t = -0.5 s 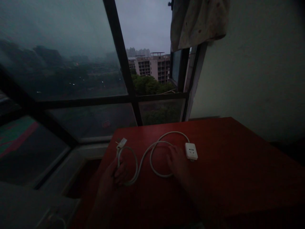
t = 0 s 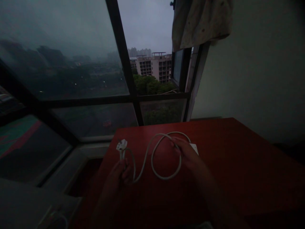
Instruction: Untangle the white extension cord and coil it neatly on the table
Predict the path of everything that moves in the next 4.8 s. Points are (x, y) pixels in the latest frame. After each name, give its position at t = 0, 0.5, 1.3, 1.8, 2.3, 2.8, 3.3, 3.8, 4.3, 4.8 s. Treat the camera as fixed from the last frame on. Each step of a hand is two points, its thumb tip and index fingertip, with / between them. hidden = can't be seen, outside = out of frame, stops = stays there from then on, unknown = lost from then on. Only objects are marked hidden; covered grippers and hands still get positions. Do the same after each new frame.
white extension cord: (152, 156) (153, 152) (146, 162) (145, 161) (134, 158) (152, 152) (155, 164) (153, 168) (156, 163) (163, 168)
left hand: (127, 160)/(128, 164) (136, 155)/(136, 166) (111, 160)/(111, 166) (116, 172)/(118, 179) (118, 177)/(120, 182) (137, 151)/(136, 155) (131, 161)/(131, 159) (131, 165)/(131, 168) (139, 162)/(139, 165) (145, 155)/(145, 158)
right hand: (172, 140)/(170, 143) (145, 173)/(139, 166) (156, 196)/(147, 178) (142, 167)/(140, 166) unknown

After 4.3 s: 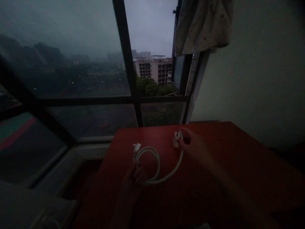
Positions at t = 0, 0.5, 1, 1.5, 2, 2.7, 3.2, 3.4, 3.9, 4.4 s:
white extension cord: (157, 164) (164, 169) (162, 159) (158, 163) (162, 142) (176, 156) (176, 156) (176, 155) (186, 142) (188, 141)
left hand: (139, 163)/(139, 166) (145, 157)/(145, 160) (156, 157)/(159, 155) (152, 153)/(152, 157) (171, 156)/(171, 149) (190, 173)/(185, 163) (183, 171)/(186, 165) (182, 167)/(186, 163) (190, 152)/(193, 150) (195, 157)/(199, 152)
right hand: (180, 139)/(178, 131) (185, 140)/(182, 137) (166, 142)/(162, 144) (164, 145)/(159, 141) (181, 159)/(178, 156) (196, 162)/(196, 156) (195, 165)/(196, 159) (202, 164)/(200, 159) (201, 165)/(198, 159) (200, 167)/(198, 158)

